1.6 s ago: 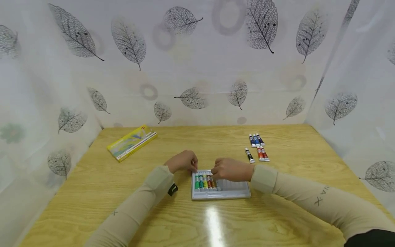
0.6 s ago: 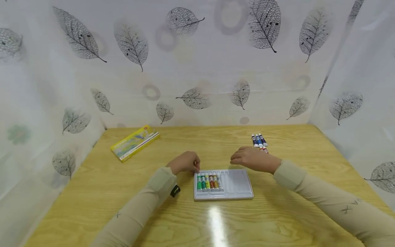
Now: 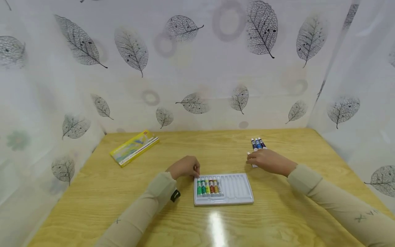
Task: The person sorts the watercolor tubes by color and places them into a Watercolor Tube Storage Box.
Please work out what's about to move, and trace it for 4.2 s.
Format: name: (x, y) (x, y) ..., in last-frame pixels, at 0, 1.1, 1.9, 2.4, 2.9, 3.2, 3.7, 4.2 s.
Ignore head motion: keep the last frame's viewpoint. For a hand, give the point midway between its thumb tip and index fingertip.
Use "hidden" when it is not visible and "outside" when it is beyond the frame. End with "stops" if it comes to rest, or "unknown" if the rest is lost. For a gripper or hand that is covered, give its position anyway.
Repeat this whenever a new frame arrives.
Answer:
black watercolor tube: (252, 161) (252, 160) (250, 160) (250, 161) (248, 160) (245, 159) (233, 170) (227, 181)
right hand: (250, 163) (249, 162) (247, 163) (248, 162) (247, 160) (245, 158) (233, 169) (227, 181)

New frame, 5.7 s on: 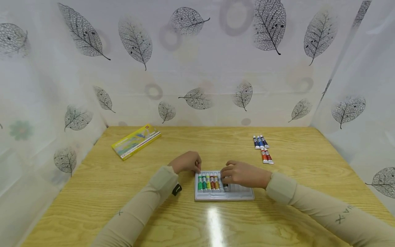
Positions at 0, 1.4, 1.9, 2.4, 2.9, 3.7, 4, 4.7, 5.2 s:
right hand: (226, 182) (224, 179) (224, 181) (224, 180) (224, 181) (224, 180) (225, 180) (240, 159) (260, 152)

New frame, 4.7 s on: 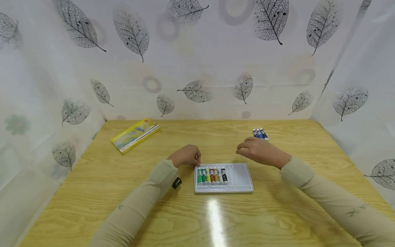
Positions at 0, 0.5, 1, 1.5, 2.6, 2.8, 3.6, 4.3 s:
orange-red watercolor tube: (264, 150) (264, 150) (264, 149) (259, 149) (257, 149) (257, 149) (256, 143) (247, 148)
right hand: (240, 153) (260, 145) (262, 147) (260, 148) (257, 149) (257, 150) (257, 142) (249, 145)

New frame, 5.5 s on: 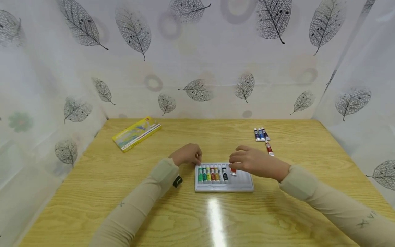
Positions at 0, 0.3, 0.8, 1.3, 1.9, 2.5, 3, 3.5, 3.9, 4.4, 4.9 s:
right hand: (234, 166) (232, 170) (231, 173) stops

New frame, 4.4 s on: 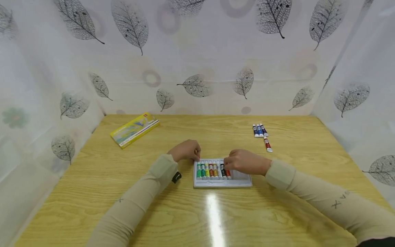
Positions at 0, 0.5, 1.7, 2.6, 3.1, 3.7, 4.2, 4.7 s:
right hand: (227, 169) (228, 170) (232, 150) (256, 134) (265, 139) (266, 142) (264, 147) (263, 146)

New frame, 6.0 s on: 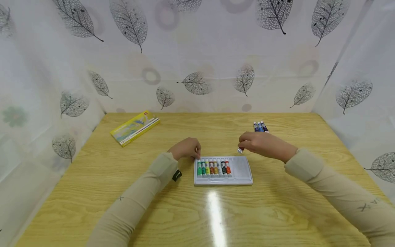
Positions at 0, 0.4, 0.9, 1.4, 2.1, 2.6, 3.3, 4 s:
dark red watercolor tube: (242, 148) (237, 159) (235, 168) stops
right hand: (243, 148) (236, 159) (235, 170) (233, 170) (231, 164) stops

